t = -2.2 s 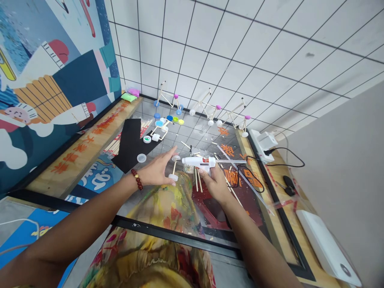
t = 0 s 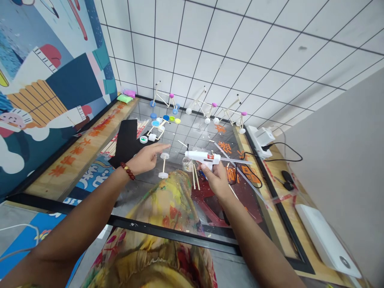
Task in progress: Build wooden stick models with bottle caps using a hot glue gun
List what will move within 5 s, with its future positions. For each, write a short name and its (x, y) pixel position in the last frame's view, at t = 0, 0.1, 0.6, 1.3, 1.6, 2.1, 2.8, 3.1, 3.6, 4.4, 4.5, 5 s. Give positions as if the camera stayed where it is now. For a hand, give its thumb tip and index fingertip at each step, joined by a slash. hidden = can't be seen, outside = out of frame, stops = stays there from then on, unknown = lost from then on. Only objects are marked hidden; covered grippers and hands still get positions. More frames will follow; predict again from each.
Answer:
white hot glue gun: (205, 158) (204, 157) (224, 150) (233, 153) stops
stick axle with two white bottle caps: (164, 166) (164, 165) (164, 171) (172, 163) (174, 163) (174, 161) stops
short wooden stick: (194, 177) (194, 177) (194, 177) (194, 177) (193, 173) (185, 170) (179, 169) stops
left hand: (156, 157)/(171, 147) (156, 156)/(172, 150) (158, 161)/(170, 160) (162, 167)/(165, 163) (165, 168)/(165, 165) (167, 168)/(166, 165) (167, 167)/(168, 163) (168, 167)/(168, 163) (168, 167)/(168, 163) (168, 167)/(168, 161) stops
right hand: (201, 164)/(202, 163) (201, 164)/(202, 163) (220, 155)/(222, 154) (237, 166)/(243, 163) (194, 178)/(199, 182) (191, 179)/(190, 181) (186, 178)/(182, 179) (185, 178)/(181, 179) (185, 177)/(181, 177) (183, 178)/(181, 172) (182, 177)/(181, 170) (181, 175)/(180, 174)

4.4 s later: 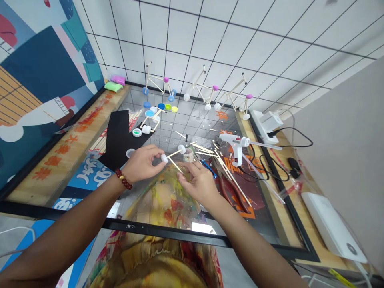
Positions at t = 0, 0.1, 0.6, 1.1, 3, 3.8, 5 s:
white hot glue gun: (236, 142) (236, 142) (236, 142) (236, 142) (229, 144) (205, 157) (203, 156)
right hand: (181, 173)/(179, 166) (180, 173)/(179, 165) (180, 170)/(179, 169) (180, 171)/(177, 170) (223, 152)/(222, 143) (203, 165)/(202, 159) (201, 166)/(201, 165)

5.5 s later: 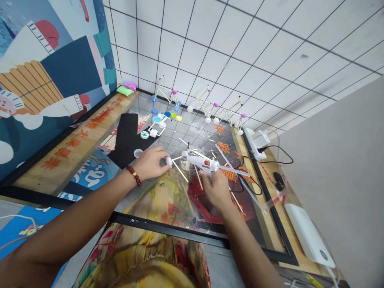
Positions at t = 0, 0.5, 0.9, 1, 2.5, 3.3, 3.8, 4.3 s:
white hot glue gun: (204, 162) (204, 162) (205, 163) (205, 163) (203, 162) (236, 151) (241, 151) (241, 152)
right hand: (202, 170)/(202, 169) (202, 170)/(202, 168) (202, 171)/(203, 166) (202, 170)/(203, 166) (201, 170)/(201, 169) (229, 157)/(226, 152) (235, 155)/(236, 154) unknown

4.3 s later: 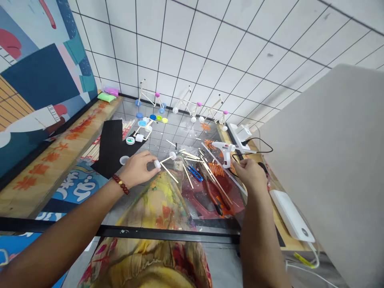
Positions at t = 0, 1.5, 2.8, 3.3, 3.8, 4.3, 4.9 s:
short wooden stick: (188, 176) (190, 173) (177, 165) stops

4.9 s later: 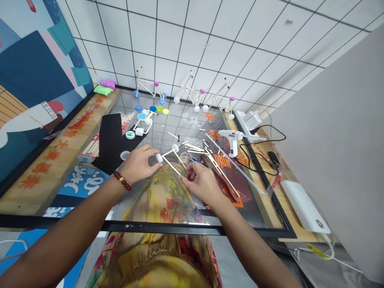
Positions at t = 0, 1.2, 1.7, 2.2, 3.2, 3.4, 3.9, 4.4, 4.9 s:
white hot glue gun: (232, 137) (232, 137) (232, 137) (232, 137) (232, 137) (232, 137) (232, 137) (233, 136) (240, 142)
left hand: (160, 163)/(160, 154) (160, 162)/(160, 153) (162, 162)/(160, 154) (162, 163)/(160, 154) (158, 164)/(157, 145) (161, 164)/(158, 143) (160, 163)/(157, 145) stops
right hand: (182, 177)/(187, 174) (185, 174)/(186, 173) (186, 173)/(185, 174) (186, 173)/(184, 174) (201, 162)/(199, 157) (202, 163)/(199, 158) (218, 156)/(220, 153) (227, 141)/(230, 144) (229, 149)/(227, 150)

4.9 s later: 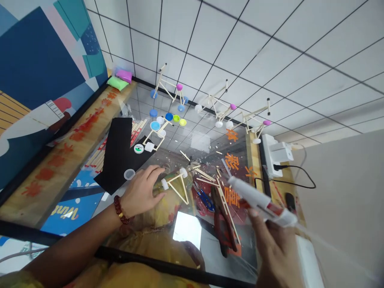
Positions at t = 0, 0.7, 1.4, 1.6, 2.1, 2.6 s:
white hot glue gun: (264, 203) (195, 202) stops
right hand: (248, 208)/(244, 200) (193, 212)/(189, 205) stops

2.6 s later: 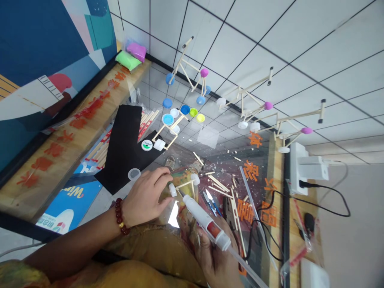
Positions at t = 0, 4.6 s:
white hot glue gun: (207, 223) (235, 224)
short wooden stick: (181, 194) (185, 201)
right hand: (202, 232)/(201, 220) (218, 230)/(221, 214)

